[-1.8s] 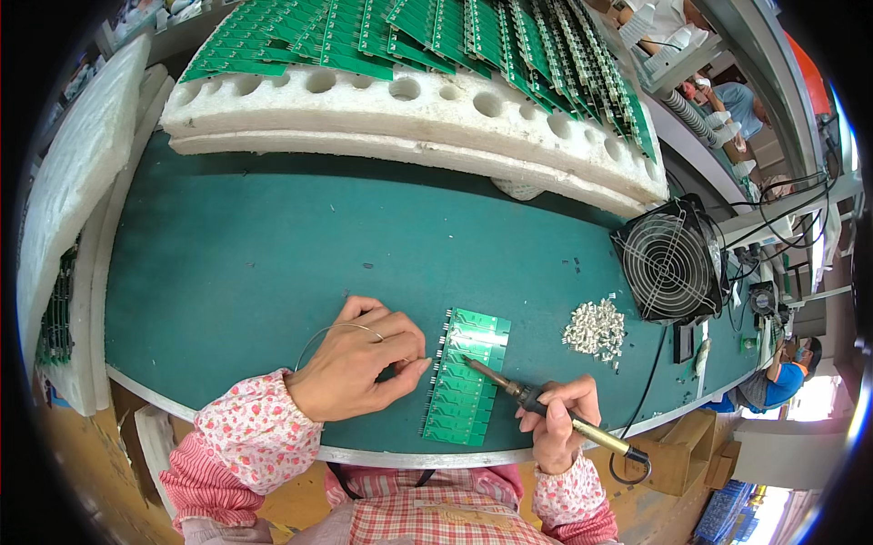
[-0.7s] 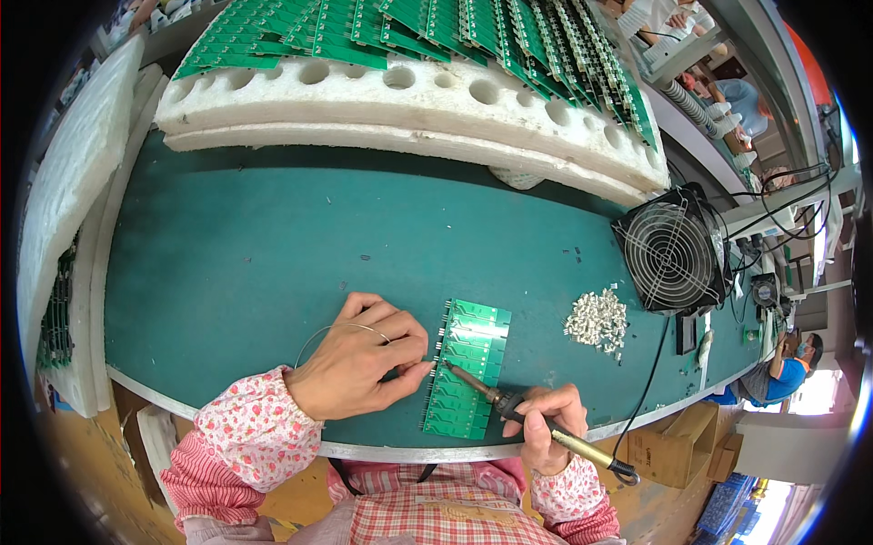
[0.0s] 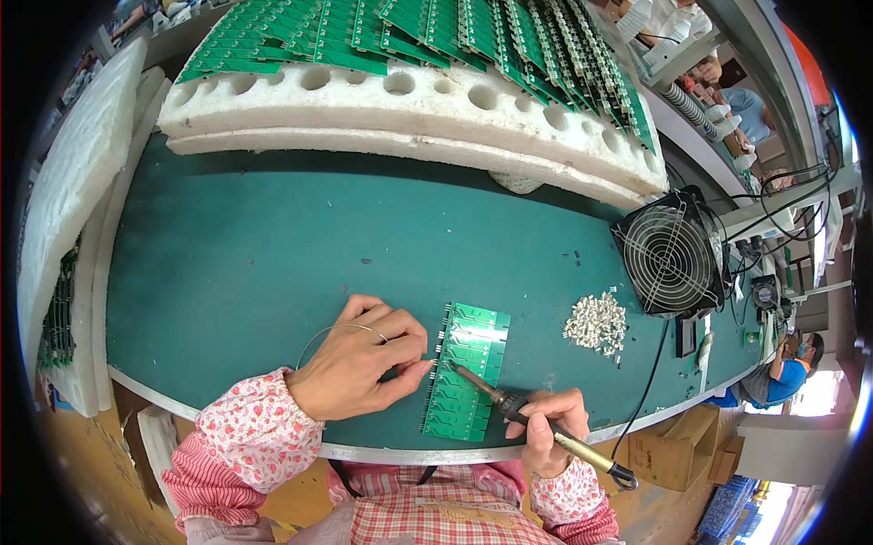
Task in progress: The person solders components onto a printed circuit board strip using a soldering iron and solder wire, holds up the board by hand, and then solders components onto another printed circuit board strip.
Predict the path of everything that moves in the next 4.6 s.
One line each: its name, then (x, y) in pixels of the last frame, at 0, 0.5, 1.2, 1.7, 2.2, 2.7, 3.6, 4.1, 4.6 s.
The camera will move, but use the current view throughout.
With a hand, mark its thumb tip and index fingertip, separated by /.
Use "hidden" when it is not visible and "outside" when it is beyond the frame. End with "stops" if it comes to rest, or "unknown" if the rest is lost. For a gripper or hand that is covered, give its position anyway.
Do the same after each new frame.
soldering iron: (529, 416) (524, 415) (532, 415) (528, 423) (526, 425) (526, 425) (524, 422) (531, 423) (491, 389)
thin solder wire: (359, 324) (361, 326) (359, 325) (361, 330) (365, 334) (364, 334) (367, 334) (359, 325) (331, 363)
green circuit board strip: (467, 372) (467, 372) (467, 372) (467, 372) (467, 372) (467, 372) (467, 372) (467, 372) (465, 351)
left hand: (419, 368)/(398, 371) (424, 369)/(407, 369) (416, 369)/(403, 370) (417, 377)/(410, 374) (422, 383)/(416, 377) (422, 382)/(418, 374) (424, 380)/(413, 377) (420, 372)/(410, 366) (389, 364)/(386, 373)
right hand: (525, 414)/(530, 407) (517, 412)/(524, 408) (537, 412)/(536, 406) (527, 418)/(530, 414) (522, 422)/(527, 417) (521, 421)/(526, 416) (519, 418)/(524, 413) (523, 420)/(528, 415) (455, 419)/(470, 391)

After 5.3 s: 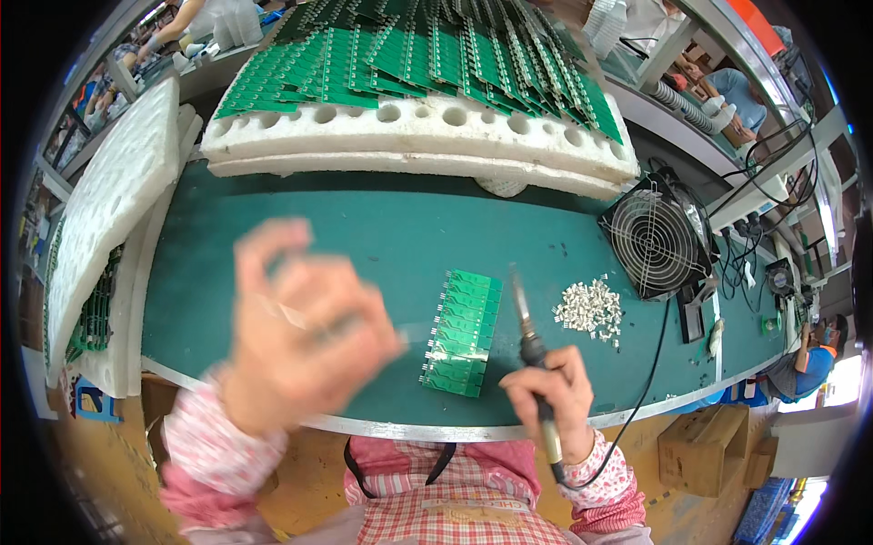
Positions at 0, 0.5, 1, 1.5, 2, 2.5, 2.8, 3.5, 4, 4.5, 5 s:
soldering iron: (536, 368) (570, 366) (527, 388) (524, 390) (519, 391) (522, 393) (517, 392) (532, 393) (522, 406) stops
thin solder wire: (291, 316) (340, 305) (370, 298) (369, 299) (367, 297) (366, 297) (367, 298) (364, 300) (370, 308) stops
left hand: (385, 333)/(374, 328) (415, 127)/(401, 109) (407, 343)/(387, 343) (409, 350)/(389, 346) (407, 347)/(390, 347) (408, 349)/(388, 348) (408, 350)/(387, 348) (406, 350)/(389, 348) (407, 362)/(384, 360) stops
right hand: (507, 388)/(510, 379) (551, 368)/(555, 359) (525, 383)/(530, 378) (519, 387)/(524, 381) (508, 393)/(518, 385) (510, 391)/(519, 385) (505, 391)/(515, 385) (522, 394)/(531, 388) (513, 404)/(519, 399) stops

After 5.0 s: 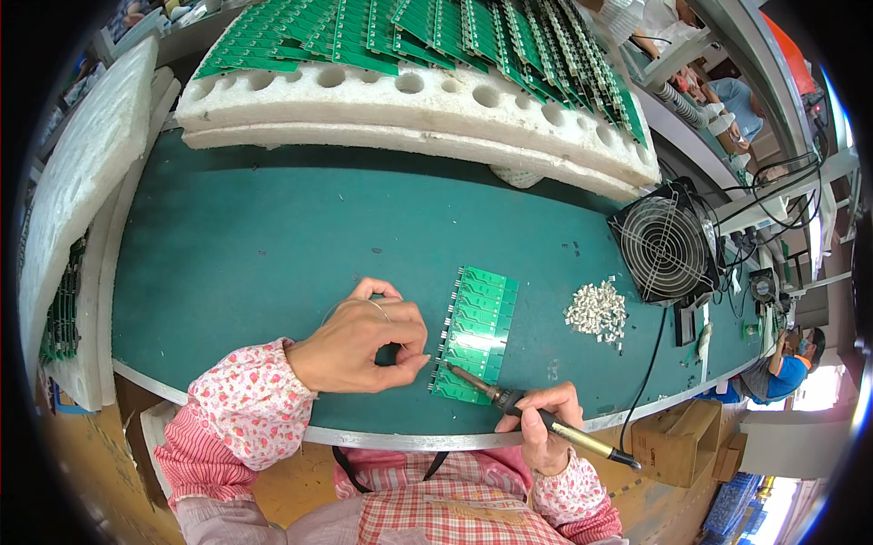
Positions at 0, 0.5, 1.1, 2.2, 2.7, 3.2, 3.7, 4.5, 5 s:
left hand: (416, 361)/(396, 361) (418, 360)/(396, 362) (418, 362)/(398, 362) (417, 366)/(398, 364) (421, 375)/(394, 373) (424, 377)/(398, 375) (423, 375)/(400, 373) (424, 375)/(402, 375) (427, 376)/(411, 373)
right hand: (520, 410)/(527, 403) (521, 407)/(524, 401) (516, 411)/(523, 404) (538, 419)/(540, 411) (526, 417)/(529, 410) (519, 423)/(526, 415) stops

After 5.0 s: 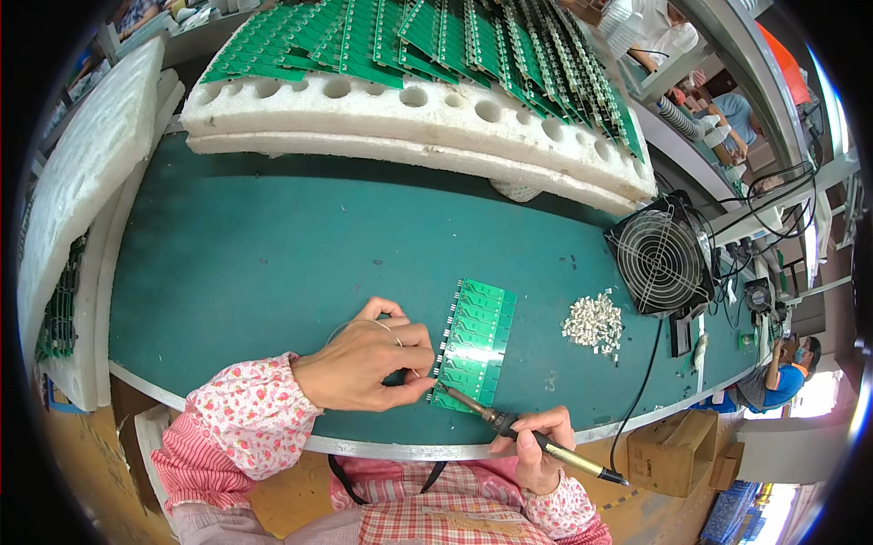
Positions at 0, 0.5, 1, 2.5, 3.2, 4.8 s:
soldering iron: (521, 432) (521, 432) (529, 438) (526, 440) (522, 440) (564, 418)
right hand: (515, 430)/(519, 424) (515, 431)/(519, 425) (528, 437)/(532, 429) (520, 438)/(524, 433) (515, 436)/(521, 432) (556, 421)/(557, 407)

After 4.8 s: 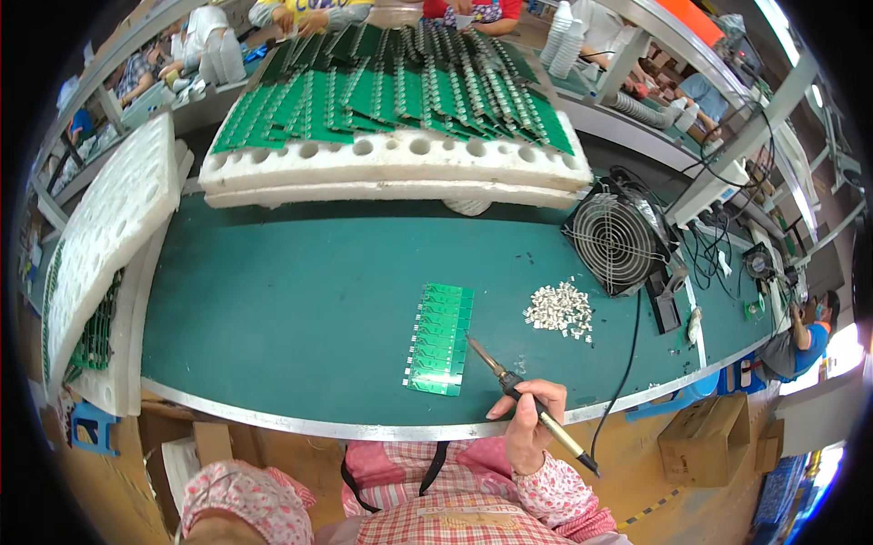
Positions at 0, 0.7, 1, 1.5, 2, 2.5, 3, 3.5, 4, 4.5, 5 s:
soldering iron: (525, 396) (474, 355) (476, 356) (544, 332) (540, 325) (538, 331) (536, 332) (534, 329) (536, 330) (534, 331) (520, 330)
thin solder wire: hidden hidden (335, 394) (330, 295) (323, 292) hidden hidden hidden hidden hidden (325, 346)
green circuit board strip: (439, 339) (419, 350) (412, 354) (449, 309) (449, 306) (443, 309) (438, 312) (439, 311) (441, 312) (440, 315) (436, 357)
right hand: (516, 400)/(517, 388) (433, 372)/(471, 319) (423, 381)/(476, 330) (510, 335)/(534, 312) (514, 332)/(537, 312) (504, 342)/(531, 319) (500, 342)/(527, 321) (501, 338)/(524, 319) (502, 340)/(527, 321) (498, 346)/(526, 324) (503, 342)/(512, 319)

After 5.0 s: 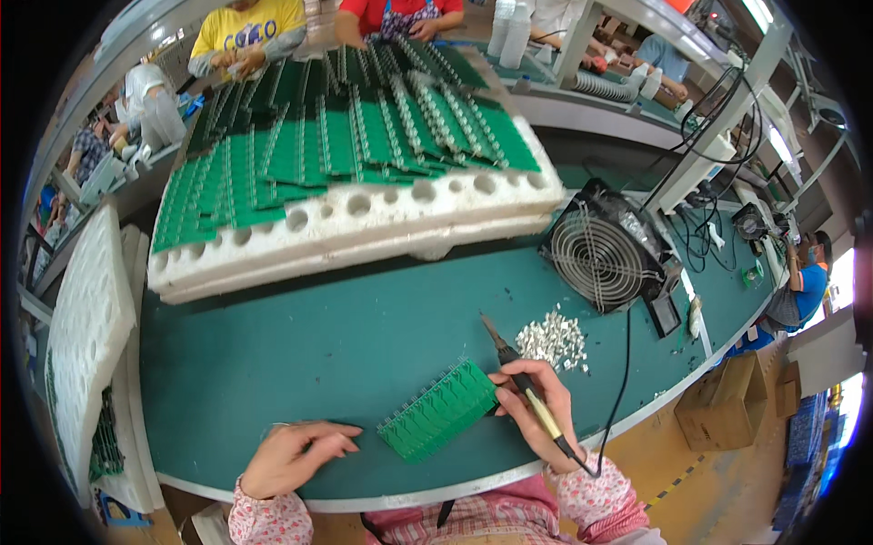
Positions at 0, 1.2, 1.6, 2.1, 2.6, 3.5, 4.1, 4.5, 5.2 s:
soldering iron: (520, 376) (537, 410) (518, 428) (513, 429) (516, 428) (558, 372) (550, 373) (546, 374) (538, 375)
thin solder wire: (325, 422) (351, 380) (363, 382) (366, 384) (363, 381) (355, 372) (349, 366) (346, 365) (342, 361)
green circuit board strip: (438, 411) (435, 431) (435, 431) (435, 431) (435, 431) (456, 369) (447, 362) stops
left hand: (343, 437)/(356, 436) (402, 394)/(392, 400) (413, 406)/(399, 412) (416, 406)/(401, 412) (416, 404)/(400, 411) (350, 360)/(368, 382) (379, 385)/(374, 379) (377, 387)/(374, 378) (374, 382)/(375, 368)
right hand: (503, 391)/(510, 365) (530, 407)/(532, 398) (499, 424)/(508, 421) (492, 428)/(501, 423) (496, 426)/(504, 421) (528, 377)/(544, 349) (517, 383)/(543, 355) (518, 385)/(538, 359) (514, 387)/(531, 359)

